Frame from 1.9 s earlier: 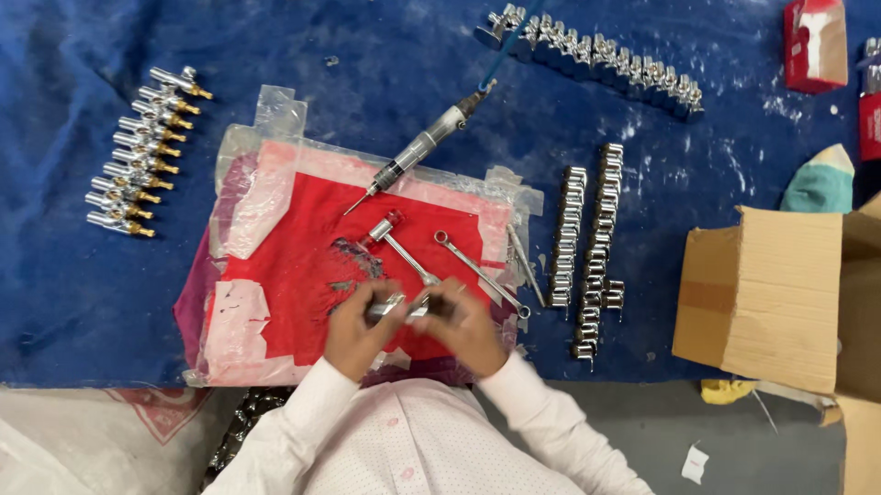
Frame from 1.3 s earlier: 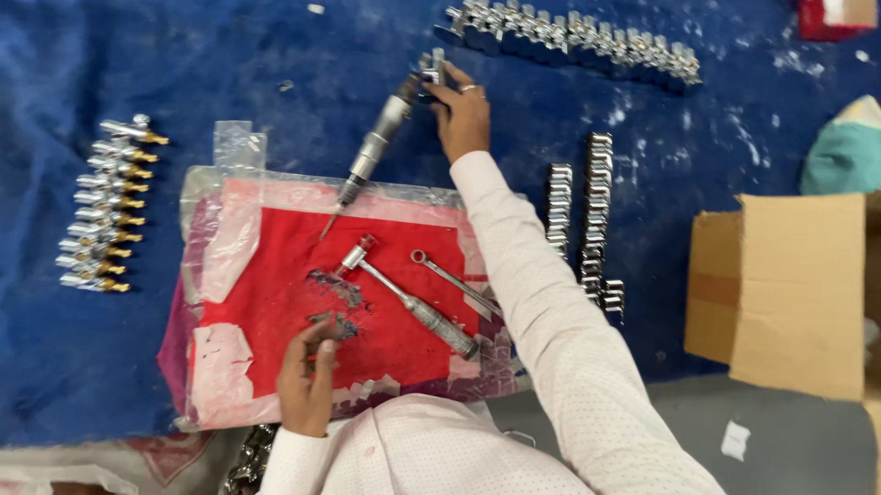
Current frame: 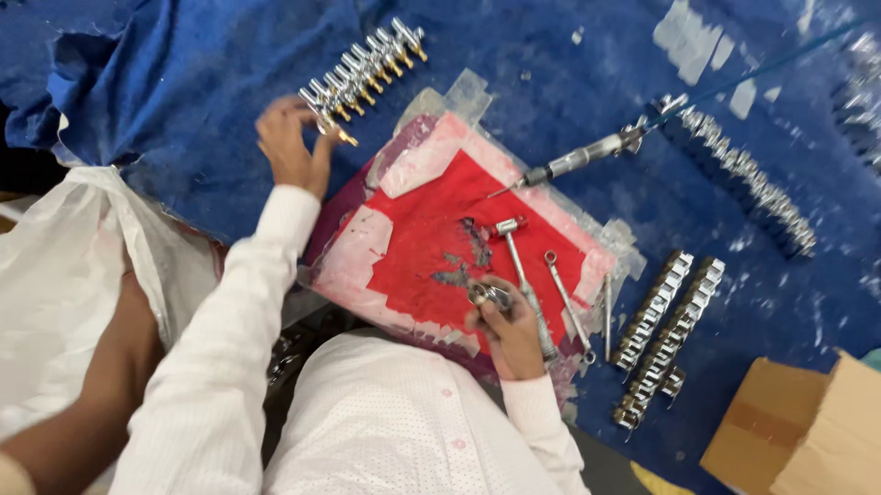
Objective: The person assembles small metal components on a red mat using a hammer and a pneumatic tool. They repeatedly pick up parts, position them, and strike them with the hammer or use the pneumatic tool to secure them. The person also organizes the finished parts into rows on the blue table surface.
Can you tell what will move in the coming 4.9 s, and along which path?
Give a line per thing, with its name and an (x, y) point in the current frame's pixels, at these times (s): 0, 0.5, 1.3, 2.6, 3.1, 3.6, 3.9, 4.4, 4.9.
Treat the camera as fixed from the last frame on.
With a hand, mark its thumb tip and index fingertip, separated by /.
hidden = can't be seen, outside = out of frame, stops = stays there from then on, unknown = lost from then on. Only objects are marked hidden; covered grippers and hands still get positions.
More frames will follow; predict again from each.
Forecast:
pneumatic screwdriver with blue hose: (578, 158) (578, 158) (578, 158) (573, 174) (641, 291) (597, 287) (574, 284) (602, 303) (569, 152)
chrome valve body with brass stem: (328, 125) (475, 296) (463, 266) (490, 301) (479, 325) (474, 294) (473, 297) (468, 293) (453, 246)
chrome tap handle: (489, 296) (497, 293) (582, 305) (476, 310) (482, 316) (476, 287) (476, 292) (473, 286) (468, 249)
left hand: (334, 134)/(318, 122) (472, 309)/(475, 283) (435, 253)/(454, 275) (473, 332)/(466, 307) (471, 293)/(486, 316) (464, 270)/(477, 296) (465, 276)/(476, 300) (455, 270)/(466, 292) (444, 259)/(438, 248)
right hand: (486, 299)/(486, 282) (497, 294)/(490, 284) (575, 307)/(587, 285) (587, 167)/(574, 166) (605, 278)/(603, 284) (535, 262)/(534, 281) (514, 258)/(515, 280) (544, 259)/(542, 266) (516, 189)/(513, 174)

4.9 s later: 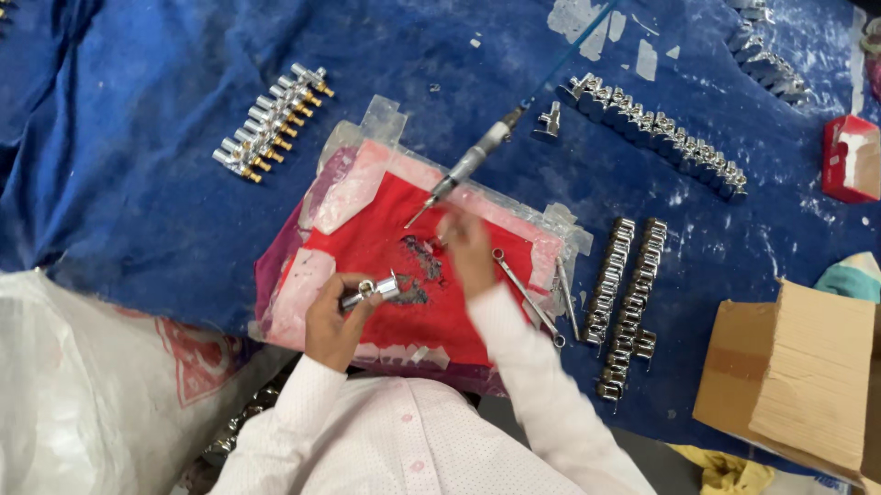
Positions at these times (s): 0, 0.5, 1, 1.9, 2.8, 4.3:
chrome valve body with brass stem: (363, 292) (466, 283) (539, 118) (537, 134) stops
chrome valve body with brass stem: (237, 166) (237, 166) (237, 166) (229, 178) (414, 316) (411, 323)
chrome tap handle: (388, 287) (485, 288) (540, 131) (533, 144) stops
chrome tap handle: hidden (652, 224) (652, 224) (707, 208) (474, 312) (418, 325)
left hand: (377, 299)/(370, 289) (459, 297)/(454, 275) (321, 255)/(317, 242) (227, 184)/(208, 185) (416, 326)/(410, 308) (405, 313)/(426, 308)
right hand: (437, 213)/(432, 199) (477, 306)/(481, 291) (529, 146)/(546, 134) (691, 206)/(697, 194) (465, 316)/(460, 304) (406, 346)/(417, 293)

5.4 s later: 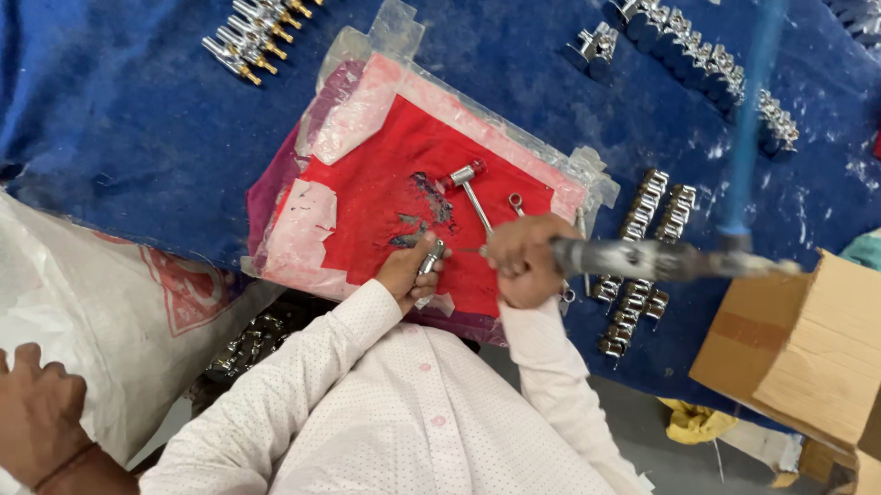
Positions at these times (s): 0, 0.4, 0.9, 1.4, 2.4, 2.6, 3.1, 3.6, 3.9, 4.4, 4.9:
pneumatic screwdriver with blue hose: (606, 257) (552, 228) (532, 231) (521, 173) (534, 53) stops
chrome valve body with brass stem: (429, 260) (433, 262) (430, 264) (381, 228) (431, 240) (545, 173) (592, 40) stops
chrome valve body with brass stem: (231, 62) (231, 62) (231, 62) (231, 62) (231, 62) (231, 62) (231, 62) (208, 63) (294, 108) (439, 244) (437, 243)
chrome tap handle: (438, 250) (440, 251) (439, 255) (379, 207) (459, 248) (564, 195) (583, 55) stops
chrome tap handle: hidden hidden hidden hidden hidden (688, 188) (688, 188) (739, 176) (507, 234) (467, 233) (502, 252)
left hand: (428, 232)/(445, 254) (432, 235)/(448, 259) (432, 238)/(446, 259) (364, 196)/(383, 216) (431, 251)/(446, 219) (446, 234)/(440, 195) (301, 121)/(291, 99) (207, 82)/(197, 67) (273, 96)/(282, 104) (438, 248)/(434, 228) (433, 243)/(432, 240)
right hand: (536, 238)/(526, 247) (481, 209)/(488, 233) (475, 206)/(479, 227) (491, 154)/(492, 179) (460, 252)/(456, 235) (541, 198)/(548, 194) (598, 120)/(623, 97) (731, 172)/(735, 159) (533, 218)/(506, 223) (462, 217)/(452, 225) (526, 230)/(510, 208)

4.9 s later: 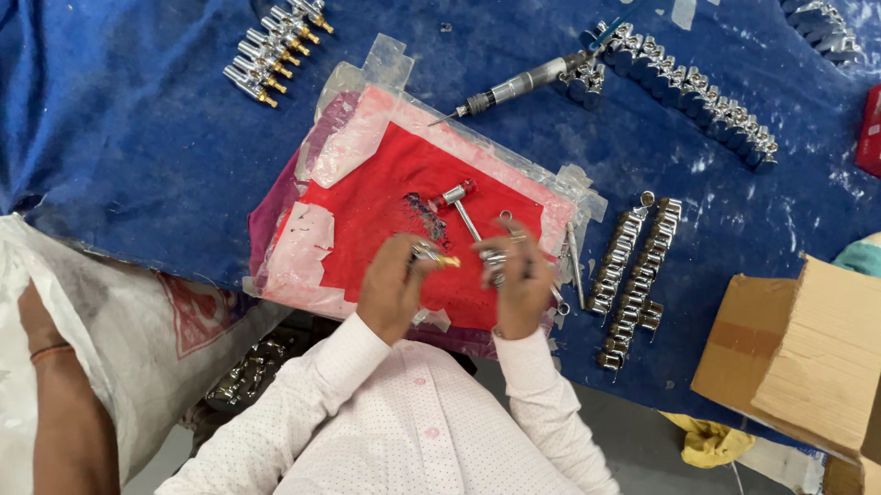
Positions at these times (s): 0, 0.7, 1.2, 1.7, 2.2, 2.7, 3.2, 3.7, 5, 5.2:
pneumatic screwdriver with blue hose: (515, 87) (515, 87) (515, 87) (520, 152) (572, 262) (518, 235) (505, 222) (525, 79) stops
chrome valve body with brass stem: (431, 256) (413, 258) (394, 262) (354, 268) (419, 279) (423, 277) (421, 271) (363, 232) (588, 56) (588, 56)
chrome valve body with brass stem: (251, 87) (251, 87) (251, 87) (251, 87) (251, 87) (251, 87) (251, 87) (251, 87) (227, 84) (234, 71)
chrome tap handle: (493, 261) (424, 264) (394, 257) (358, 261) (425, 267) (428, 268) (426, 261) (391, 226) (571, 43) (571, 43)
chrome tap handle: (647, 199) (647, 199) (647, 199) (647, 199) (647, 199) (647, 199) (647, 199) (647, 199) (628, 177) (682, 149)
left hand: (427, 256)/(426, 254) (391, 237)/(431, 252) (416, 278)/(413, 263) (372, 272)/(386, 269) (418, 248)/(434, 275) (420, 249)/(433, 277) (414, 250)/(429, 273) (382, 238)/(368, 231) (206, 102)/(188, 78) (231, 86)/(213, 60)
right hand: (514, 239)/(499, 220) (409, 283)/(426, 231) (464, 219)/(483, 179) (527, 150)/(512, 162) (499, 245)/(497, 250) (455, 222)/(466, 243) (449, 212)/(460, 231) (464, 137)/(462, 112) (611, 181)/(621, 168) (668, 149)/(682, 136)

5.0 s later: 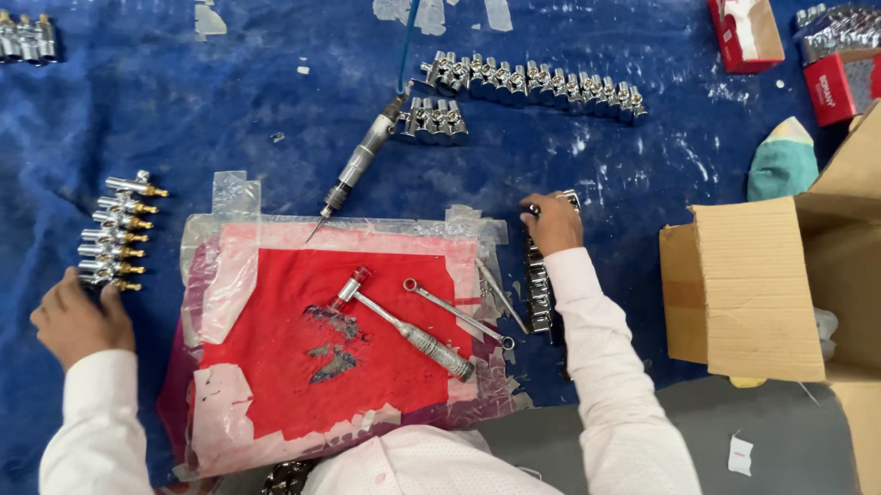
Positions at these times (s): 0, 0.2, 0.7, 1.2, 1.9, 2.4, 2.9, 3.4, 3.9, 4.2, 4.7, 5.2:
small metal hammer: (405, 329) (405, 329) (405, 329) (405, 329) (405, 329) (405, 329) (405, 329) (405, 329) (405, 329) (405, 329) (432, 328) (418, 362)
chrome valve body with brass stem: (107, 282) (118, 261) (239, 345) (320, 461) (303, 427) (307, 434) (319, 439) (325, 441) (340, 406) (329, 424) (347, 385) (350, 355)
chrome tap handle: (531, 210) (558, 180) (391, 333) (371, 390) (391, 429) (315, 447) (329, 438) (339, 431) (360, 443) (345, 422) (368, 378) (370, 346)
left hand: (103, 296)/(75, 284) (127, 267)/(99, 253) (264, 313)/(259, 305) (364, 393)/(346, 384) (303, 357)/(342, 362) (299, 383)/(358, 363) (369, 404)/(368, 367) (371, 410)/(366, 379) (313, 388)/(369, 361) (348, 398)/(377, 359) (385, 357)/(354, 329) (385, 355)/(354, 314)
right hand: (522, 215)/(526, 200) (551, 179)/(558, 163) (400, 322)/(400, 295) (378, 366)/(374, 350) (403, 411)/(405, 361) (338, 428)/(327, 374) (355, 427)/(330, 385) (370, 422)/(376, 356) (374, 430)/(379, 372) (363, 417)/(356, 367) (435, 343)/(441, 323) (423, 379)/(422, 380)

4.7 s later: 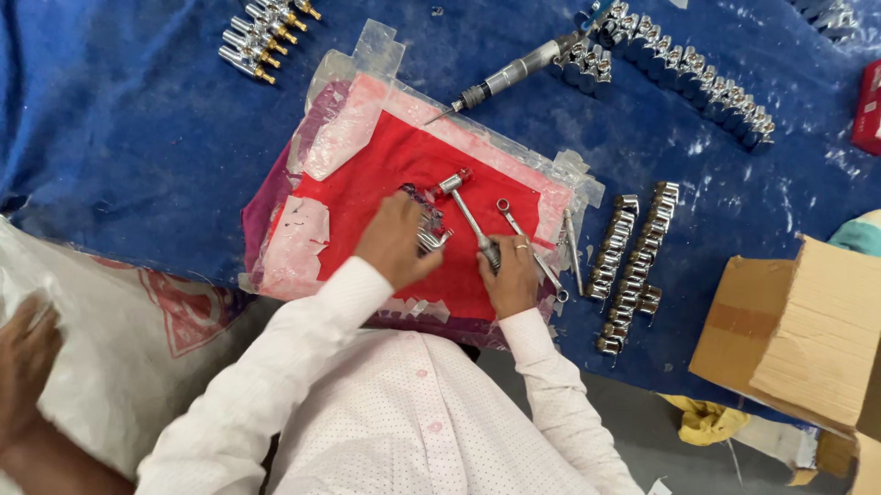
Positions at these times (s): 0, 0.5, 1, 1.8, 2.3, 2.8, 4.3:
pneumatic screwdriver with blue hose: (509, 74) (509, 74) (509, 74) (509, 74) (533, 89) (599, 257) (487, 83)
small metal hammer: (482, 239) (465, 259) (496, 255) (472, 236) stops
chrome valve body with brass stem: (424, 234) (423, 218) (418, 228) (400, 268) (365, 294) (425, 273) (359, 269)
chrome tap handle: (435, 242) (437, 222) (429, 232) (418, 265) (372, 275) (432, 262) (373, 254)
left hand: (435, 245)/(418, 206) (428, 248)/(417, 197) (425, 255)/(415, 207) (397, 274)/(396, 261) (353, 259)/(386, 276) (424, 246)/(439, 270) (378, 270)/(363, 254)
right hand: (480, 254)/(494, 236) (467, 276)/(462, 279) (483, 271)/(490, 266) (420, 283)/(416, 243) (532, 101)/(524, 99) (522, 240)/(517, 247) (445, 131)/(453, 114)

